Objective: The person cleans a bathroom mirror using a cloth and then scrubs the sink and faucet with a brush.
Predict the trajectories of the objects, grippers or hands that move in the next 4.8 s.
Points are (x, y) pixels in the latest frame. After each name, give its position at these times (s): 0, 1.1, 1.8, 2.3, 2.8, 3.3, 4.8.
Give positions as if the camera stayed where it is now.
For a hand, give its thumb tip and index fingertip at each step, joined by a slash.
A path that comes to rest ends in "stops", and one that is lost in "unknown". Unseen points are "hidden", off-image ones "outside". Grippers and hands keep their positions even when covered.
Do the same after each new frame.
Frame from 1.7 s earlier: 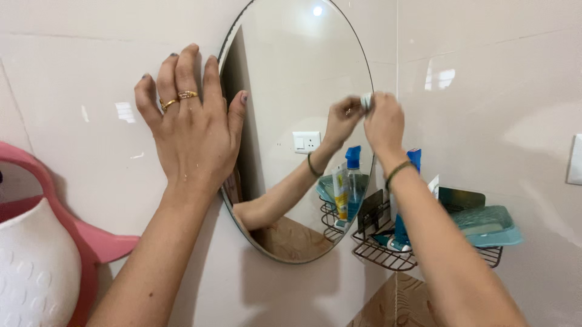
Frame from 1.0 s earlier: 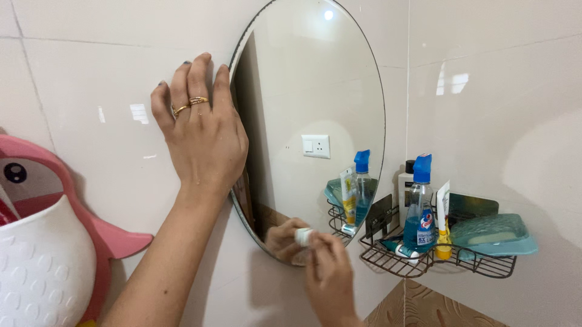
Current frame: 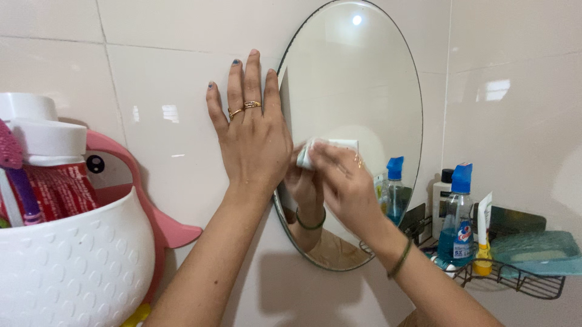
small white cloth: (308, 154) (297, 213) (360, 247) (289, 173) (335, 26) (402, 84) (339, 284)
left hand: (277, 110)/(270, 74) (284, 101)/(274, 73) (276, 112)/(272, 73) (274, 116)/(252, 66) (308, 124)/(265, 70) (306, 119)/(262, 69) (307, 114)/(259, 70)
right hand: (324, 172)/(311, 149) (305, 228)/(297, 216) (373, 275)/(360, 258) (295, 199)/(286, 186) (347, 32)/(340, 11) (407, 89)/(405, 80) (348, 287)/(339, 269)

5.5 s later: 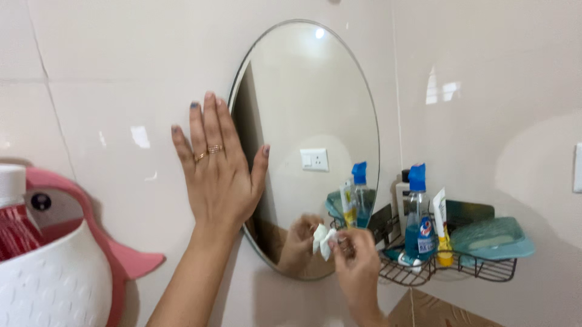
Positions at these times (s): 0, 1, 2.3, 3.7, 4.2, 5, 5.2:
small white cloth: (326, 242) (290, 77) (340, 59) (266, 211) (325, 130) (326, 211) (284, 163)
left hand: (264, 145)/(216, 104) (260, 150)/(223, 115) (253, 155)/(223, 117) (223, 164)/(206, 112) (233, 151)/(215, 108) (230, 152)/(220, 113) (235, 151)/(218, 117)
right hand: (333, 244)/(339, 235) (304, 88)/(289, 72) (342, 61)/(338, 49) (280, 231)/(257, 218) (338, 143)/(328, 130) (338, 231)/(326, 214) (294, 178)/(286, 165)

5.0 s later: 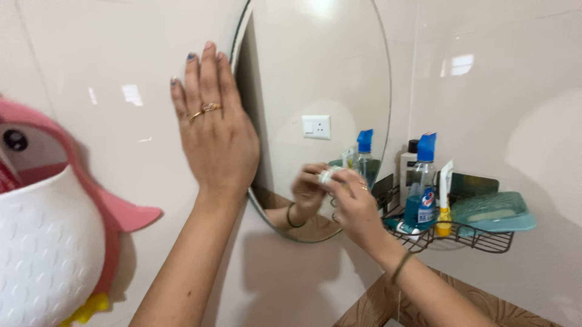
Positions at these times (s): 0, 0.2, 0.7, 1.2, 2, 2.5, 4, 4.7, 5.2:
small white cloth: (327, 177) (286, 123) (369, 98) (344, 188) (354, 199) (372, 174) (283, 214) (272, 146) (334, 264)
left hand: (227, 105)/(217, 57) (233, 103)/(215, 62) (230, 102)/(216, 59) (227, 103)/(214, 60) (226, 104)/(213, 62) (225, 106)/(215, 61) (232, 111)/(219, 63) (239, 124)/(221, 66) (228, 122)/(215, 71)
right hand: (339, 199)/(328, 181) (297, 140)/(289, 125) (375, 105)/(370, 94) (347, 199)/(345, 187) (362, 203)/(360, 194) (376, 180)/(372, 172) (300, 236)/(290, 216) (291, 159)/(271, 144) (348, 277)/(336, 260)

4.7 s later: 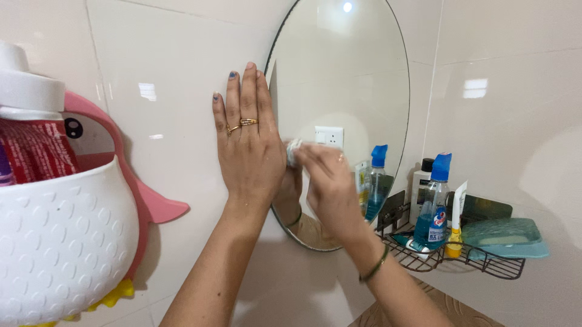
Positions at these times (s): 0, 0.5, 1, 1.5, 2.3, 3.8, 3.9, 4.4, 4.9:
small white cloth: (294, 153) (342, 275) (416, 246) (404, 238) hidden hidden hidden hidden hidden
left hand: (267, 129)/(257, 76) (258, 127)/(252, 79) outside outside outside outside outside outside outside
right hand: (311, 166)/(294, 150) (356, 287)/(345, 270) (423, 254)/(423, 243) (408, 324)/(412, 321) outside outside outside outside outside

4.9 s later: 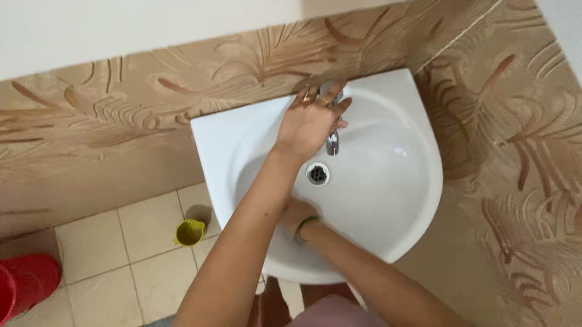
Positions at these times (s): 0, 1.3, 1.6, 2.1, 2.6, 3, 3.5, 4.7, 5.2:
blue scrub brush: hidden (326, 201) (325, 183) (363, 173) (342, 170) stops
chrome faucet handle: (342, 108) (342, 108) (342, 108) (348, 103) (334, 94) stops
left hand: (343, 125)/(346, 98) (343, 120)/(344, 95) (351, 116)/(347, 88) (352, 110)/(336, 84) (335, 114)/(321, 82) (242, 141)/(215, 118) (254, 126)/(216, 112) (282, 154)/(284, 97) (292, 175)/(294, 120)
right hand: (270, 216)/(281, 208) (295, 187)/(302, 185) (308, 176)/(324, 167) (320, 158)/(321, 166) (343, 150)/(328, 151) (345, 107)/(348, 115) (345, 82)/(378, 59) (326, 132)/(319, 100) (327, 141)/(319, 110)

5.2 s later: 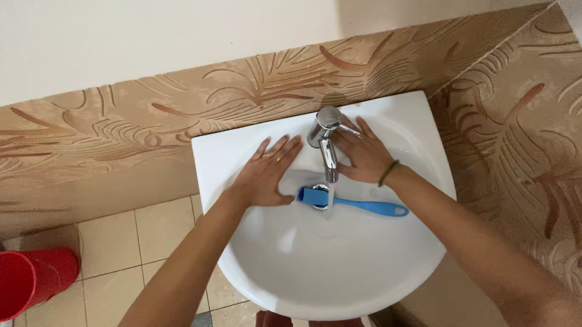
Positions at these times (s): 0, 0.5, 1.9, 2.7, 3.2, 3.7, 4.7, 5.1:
blue scrub brush: (352, 203) (352, 203) (352, 203) (352, 203) (339, 220) (361, 228) (412, 186) (371, 154)
left hand: (292, 200)/(300, 143) (316, 147)/(319, 118) (331, 102)/(338, 111) (341, 183)/(344, 182) (311, 181)/(304, 170) (356, 134)/(319, 111) (258, 185)/(256, 144) (259, 186)/(261, 145)
right hand: (334, 167)/(328, 133) (324, 148)/(328, 140) (314, 164)/(317, 164) (364, 148)/(353, 149) (317, 222)/(317, 213) (344, 216)/(344, 200) (393, 166)/(400, 176) (352, 144)/(360, 156)

